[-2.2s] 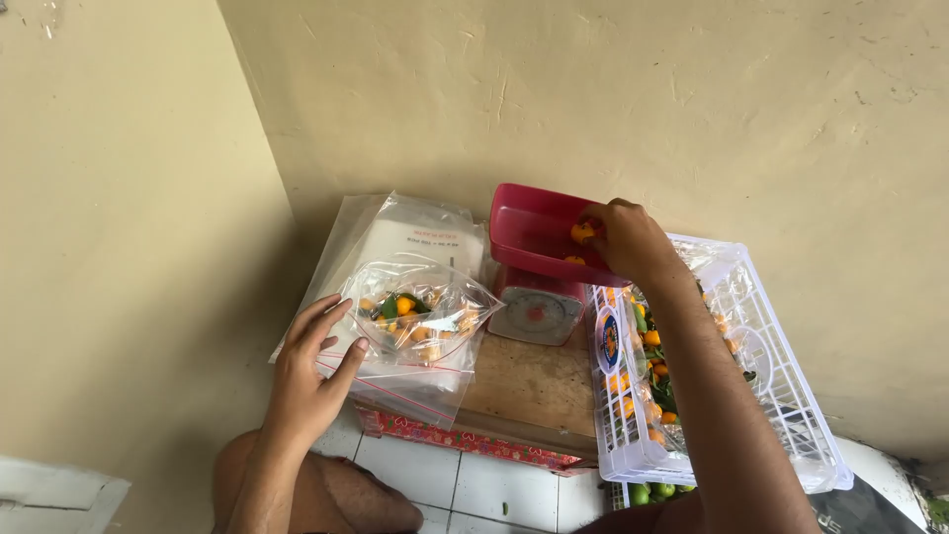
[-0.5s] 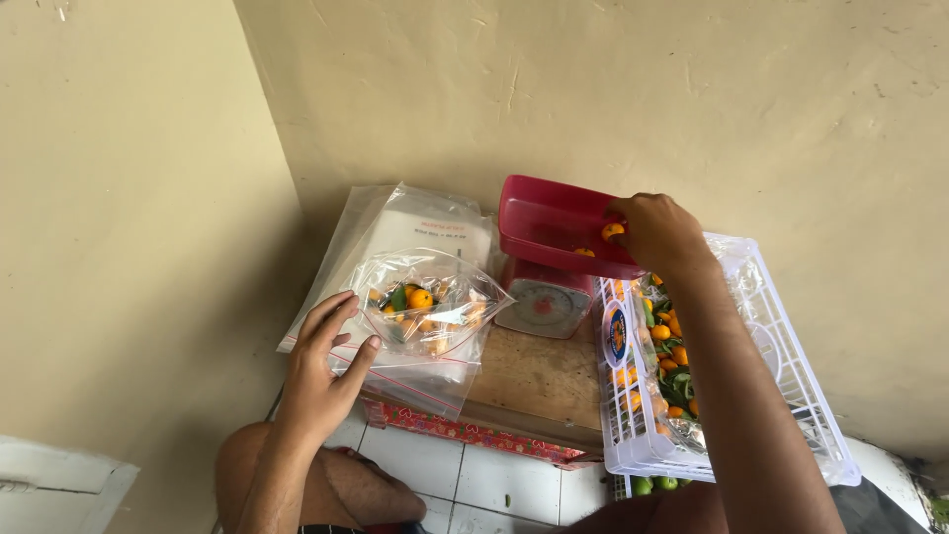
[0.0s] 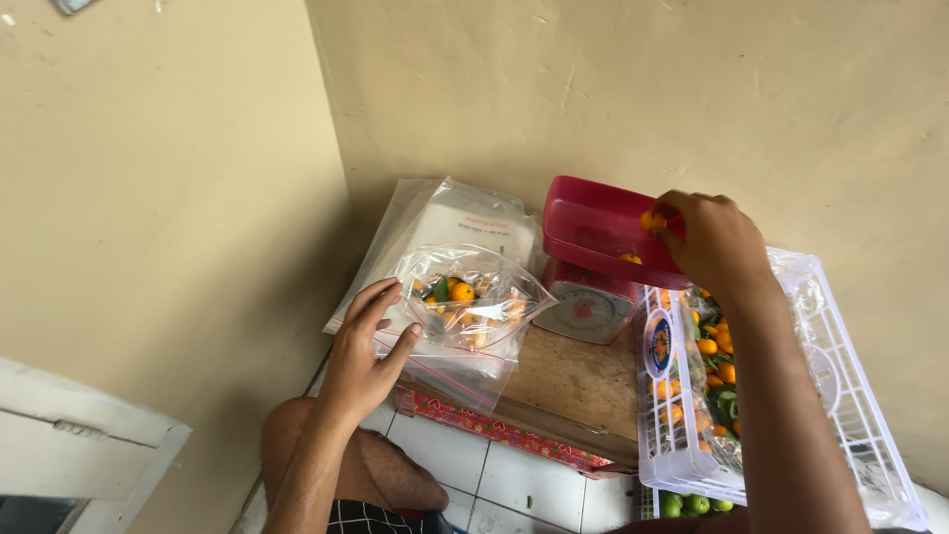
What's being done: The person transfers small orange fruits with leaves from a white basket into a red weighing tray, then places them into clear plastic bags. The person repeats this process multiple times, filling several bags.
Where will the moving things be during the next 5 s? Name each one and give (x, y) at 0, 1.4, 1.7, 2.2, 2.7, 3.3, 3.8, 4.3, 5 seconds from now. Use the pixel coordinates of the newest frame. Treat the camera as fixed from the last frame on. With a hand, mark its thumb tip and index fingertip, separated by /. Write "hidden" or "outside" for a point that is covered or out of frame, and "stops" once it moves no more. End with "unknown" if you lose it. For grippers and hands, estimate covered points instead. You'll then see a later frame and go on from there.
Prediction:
orange with a leafy sprig: hidden hidden hidden hidden hidden (728, 300) (603, 220) (558, 210) (570, 224)
left hand: (420, 328)/(405, 287) (758, 393)/(769, 389) (708, 389)/(713, 370) (723, 387)/(722, 359) (722, 361)/(716, 351) (767, 316)/(779, 279) (621, 235)/(630, 205) (571, 217)/(578, 197) (593, 235)/(600, 205)
right hand: (664, 235)/(661, 213) (835, 394)/(828, 378) (765, 337)/(749, 313) (781, 319)/(778, 311) (792, 314)/(786, 306) (782, 308)/(786, 278) (723, 291)/(719, 275) (729, 293)/(720, 277) (654, 254)/(635, 240)

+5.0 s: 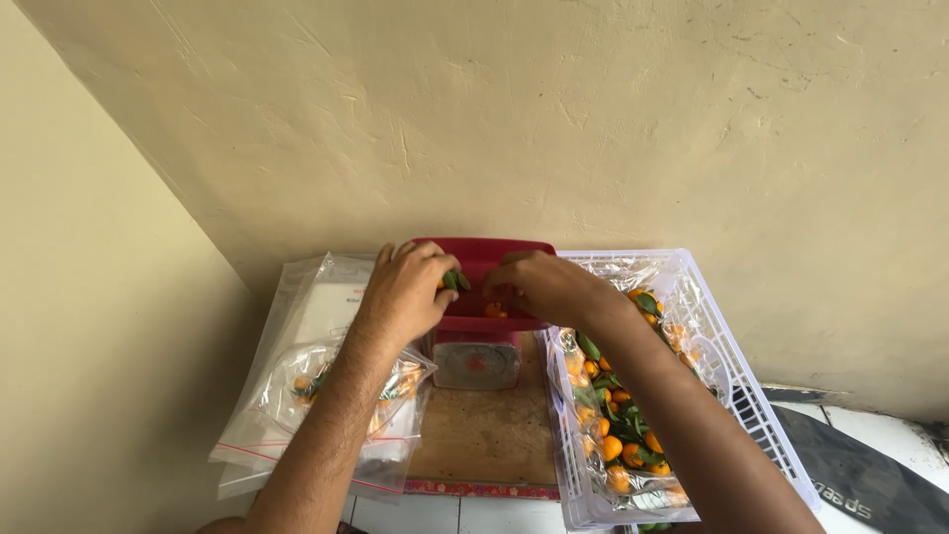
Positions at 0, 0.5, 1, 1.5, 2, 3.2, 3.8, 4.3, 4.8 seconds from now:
small round orange: (495, 310) (490, 309) (427, 273) (314, 381) stops
orange with small leaves: hidden hidden hidden hidden hidden (644, 350) (515, 276) (495, 282) (478, 283)
left hand: (454, 296)/(455, 263) (433, 296)/(440, 272) (269, 415)/(269, 377) (258, 389)/(233, 385) (516, 412)/(515, 405) (483, 425)/(490, 406) (434, 427)/(439, 414) (419, 415)/(427, 404) (441, 427)/(448, 423)
right hand: (507, 305)/(488, 295) (493, 300)/(470, 295) (415, 296)/(402, 265) (326, 391)/(299, 370) (643, 368)/(633, 338) (631, 360)/(634, 335) (513, 299)/(507, 263) (496, 293)/(481, 265) (511, 285)/(495, 259)

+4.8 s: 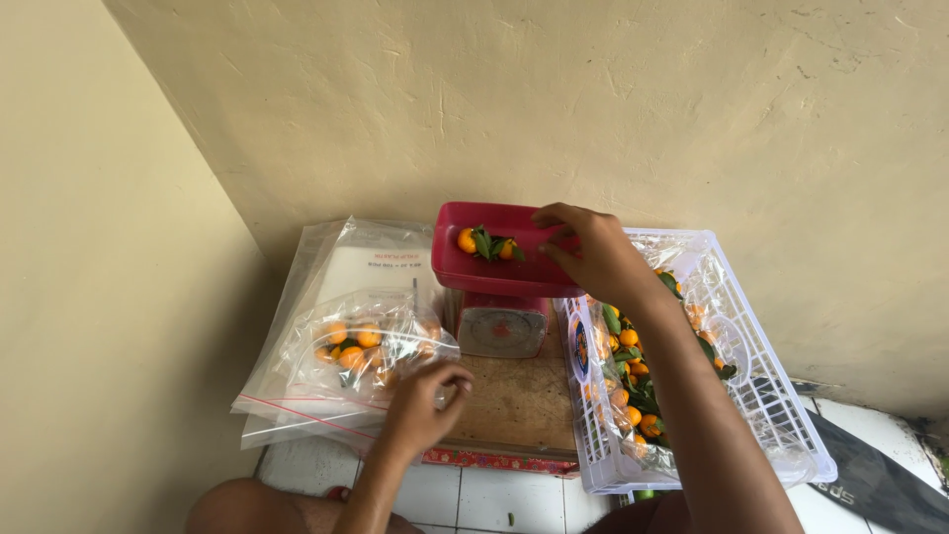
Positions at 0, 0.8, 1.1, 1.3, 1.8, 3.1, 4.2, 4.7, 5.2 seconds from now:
orange with large leaves: hidden hidden hidden hidden (666, 265) (530, 247) stops
left hand: (467, 387)/(473, 383) (512, 383)/(498, 396) (497, 369)/(495, 341) (495, 370)/(493, 332) (492, 374)/(488, 333) (491, 375)/(489, 335) (592, 303)/(597, 310) (607, 288)/(612, 290) (635, 287)/(641, 273)
right hand: (548, 248)/(534, 222) (649, 350)/(639, 330) (634, 343)/(626, 320) (635, 350)/(635, 323) (664, 278)/(657, 254) (628, 270)/(629, 254) (672, 368)/(667, 362) stops

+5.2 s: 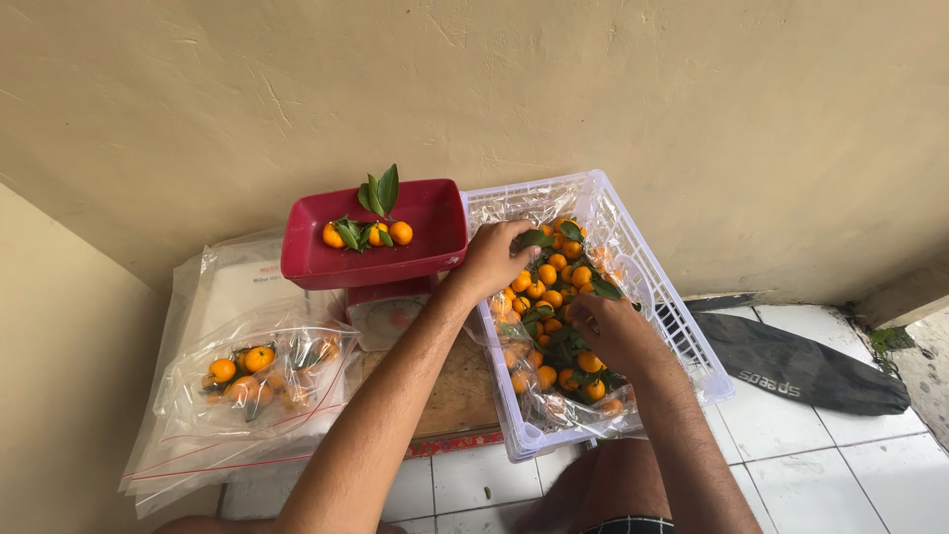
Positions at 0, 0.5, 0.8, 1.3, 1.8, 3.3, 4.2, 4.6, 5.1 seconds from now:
small round orange: hidden hidden hidden hidden hidden hidden (446, 201) (448, 219) (440, 227)
left hand: (532, 248)/(536, 232) (520, 290)/(534, 274) (525, 286)/(533, 273) (554, 299)/(566, 273) (433, 224)/(435, 209) (541, 305)/(542, 299) (449, 216)/(451, 195) (450, 210)/(450, 187) (290, 268)/(283, 263)
right hand: (577, 322)/(572, 317) (577, 322)/(570, 316) (577, 323)/(571, 317) (576, 327)/(570, 320) (567, 327)/(561, 318) (554, 305)/(556, 288) (567, 291)/(566, 272) (563, 295)/(564, 274) (532, 238)/(533, 209)

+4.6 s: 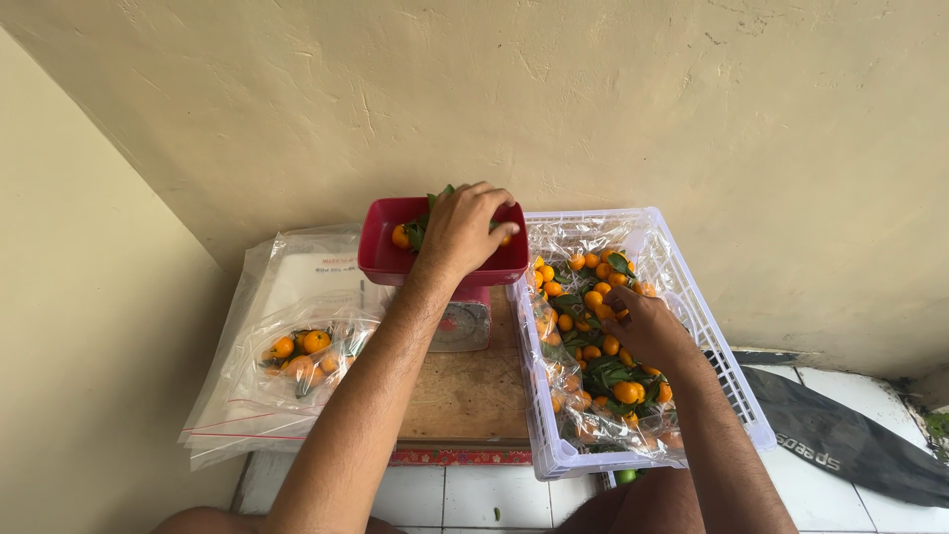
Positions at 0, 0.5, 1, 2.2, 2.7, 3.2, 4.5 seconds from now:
small round orange: hidden (595, 247) (503, 245) (439, 255) stops
left hand: (510, 228)/(513, 207) (366, 262)/(361, 256) (378, 368)/(372, 375) (617, 313)/(622, 307) (580, 332)/(593, 312) (577, 326)/(585, 317) (405, 255)/(407, 246)
right hand: (606, 323)/(608, 303) (587, 263)/(590, 236) (504, 258)/(498, 237) (639, 348)/(636, 346) (636, 355)/(620, 330) (635, 358)/(623, 330) (626, 357)/(604, 335)

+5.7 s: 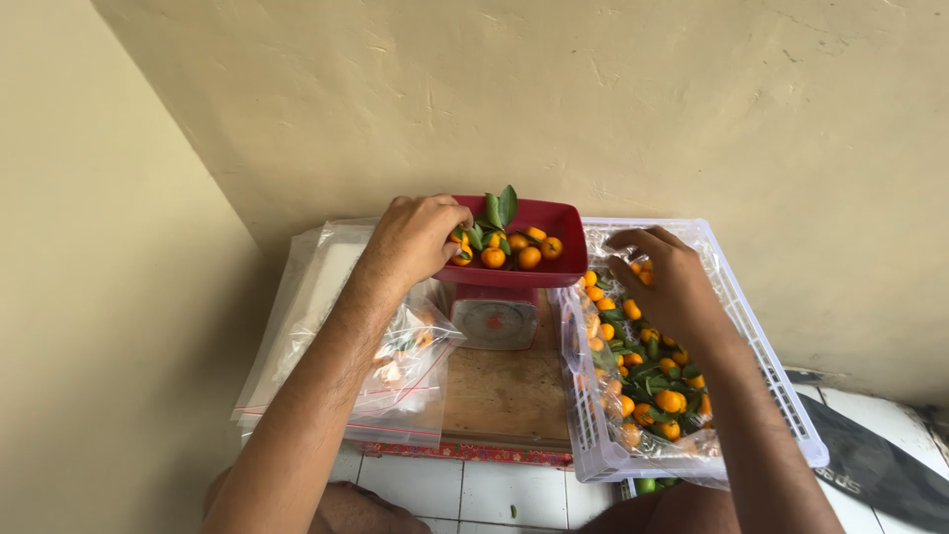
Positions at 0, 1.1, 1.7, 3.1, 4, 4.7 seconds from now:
orange with dark leaves: hidden hidden (650, 253) (457, 234) stops
orange with stem and leaf: hidden hidden hidden (554, 209) (559, 232) (559, 232)
clear zip bag of oranges: (394, 353) (394, 353) (394, 353) (394, 353) (394, 353) (366, 360)
left hand: (455, 250)/(467, 219) (609, 323)/(613, 329) (632, 269)/(651, 260) (455, 238)/(449, 230) (437, 245)/(437, 223) (352, 380)/(319, 330)
right hand: (612, 262)/(609, 241) (652, 348)/(652, 326) (655, 329)/(652, 313) (561, 210)/(549, 193) (599, 266)/(599, 244) (606, 299)/(598, 277)

